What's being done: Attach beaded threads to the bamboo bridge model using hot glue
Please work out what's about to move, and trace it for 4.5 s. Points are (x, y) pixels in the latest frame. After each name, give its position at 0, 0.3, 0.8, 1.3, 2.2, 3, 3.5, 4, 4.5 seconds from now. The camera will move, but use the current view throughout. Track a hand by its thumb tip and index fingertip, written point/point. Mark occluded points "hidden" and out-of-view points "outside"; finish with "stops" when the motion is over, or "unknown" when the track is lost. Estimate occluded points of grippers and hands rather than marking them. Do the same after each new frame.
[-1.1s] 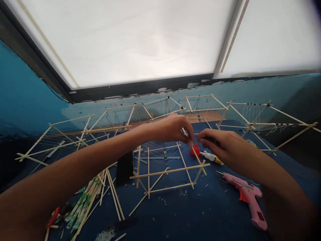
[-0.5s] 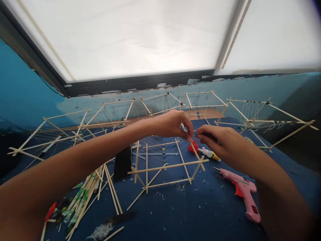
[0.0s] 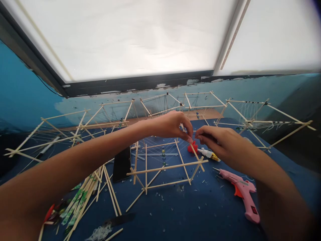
pink hot glue gun: (242, 186) (242, 186) (242, 186) (242, 186) (242, 186) (241, 183) (236, 180) outside hidden
left hand: (193, 142)/(192, 142) (194, 143)/(192, 142) (195, 143)/(192, 142) (192, 136)/(193, 137) (195, 141)/(195, 139) (262, 230)/(256, 210) (260, 212)/(234, 181) outside unknown
right hand: (199, 137)/(195, 141) (200, 136)/(195, 140) (201, 138)/(196, 142) (201, 137)/(194, 140) (200, 137)/(196, 142) (210, 139)/(209, 145) (211, 140)/(210, 145) (208, 140)/(209, 145) (200, 138)/(200, 145)

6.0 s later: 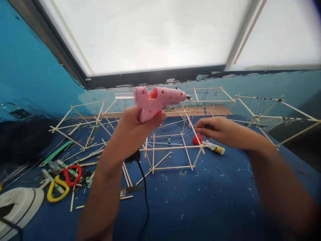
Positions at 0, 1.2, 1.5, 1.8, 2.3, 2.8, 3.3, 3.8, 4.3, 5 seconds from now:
pink hot glue gun: (155, 100) hidden hidden (161, 115) (173, 109) (173, 111) (177, 113) (176, 112) stops
thin clear beaded thread: (194, 127) (203, 128) (199, 127) (196, 125) (194, 126) (195, 127) stops
right hand: (197, 131)/(196, 135) (210, 130)/(210, 134) (207, 130)/(206, 135) (202, 127)/(202, 132) (198, 127)/(198, 132) (200, 128)/(200, 133) (201, 130)/(201, 134) stops

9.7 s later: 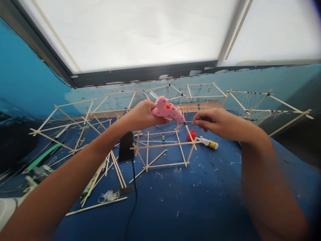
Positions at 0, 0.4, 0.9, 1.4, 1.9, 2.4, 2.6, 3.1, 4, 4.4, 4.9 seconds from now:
pink hot glue gun: (167, 110) (167, 111) (167, 111) (167, 111) (166, 112) (167, 112) (167, 113) (167, 114) (76, 82) (11, 155) (53, 177)
left hand: (168, 122)/(169, 118) (169, 123)/(167, 120) (168, 123)/(165, 121) (168, 123)/(162, 123) (167, 122)/(161, 124) (168, 123)/(159, 125) (168, 124)/(160, 126) (168, 124)/(159, 126) (104, 98)/(106, 102) (28, 163)/(47, 146) (55, 199)/(29, 209)

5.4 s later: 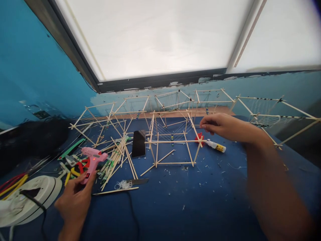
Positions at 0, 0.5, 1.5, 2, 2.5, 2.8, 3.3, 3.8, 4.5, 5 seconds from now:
pink hot glue gun: (93, 159) (102, 158) (106, 159) stops
left hand: (92, 175)/(85, 173) (98, 170)/(95, 173) (173, 165)/(171, 166) (174, 154)/(170, 152) (180, 154)/(172, 150) (179, 147)/(171, 146) (177, 143)/(171, 142) (171, 137)/(167, 138) (168, 134)/(165, 139) (168, 134)/(166, 140)

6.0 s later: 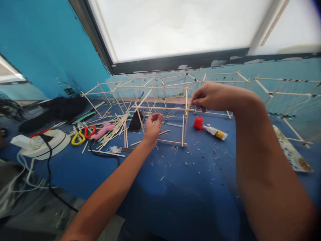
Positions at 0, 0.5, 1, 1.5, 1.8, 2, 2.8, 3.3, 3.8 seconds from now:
left hand: (163, 114)/(160, 116) (156, 143)/(157, 143) (156, 143)/(160, 143) (158, 142)/(160, 143) (154, 139)/(160, 141) (151, 139)/(158, 141) (151, 138)/(155, 138) (156, 140)/(157, 140) (162, 141)/(164, 141)
right hand: (194, 105)/(193, 109) (193, 105)/(194, 109) (188, 102)/(195, 110) (187, 100)/(192, 108) unknown

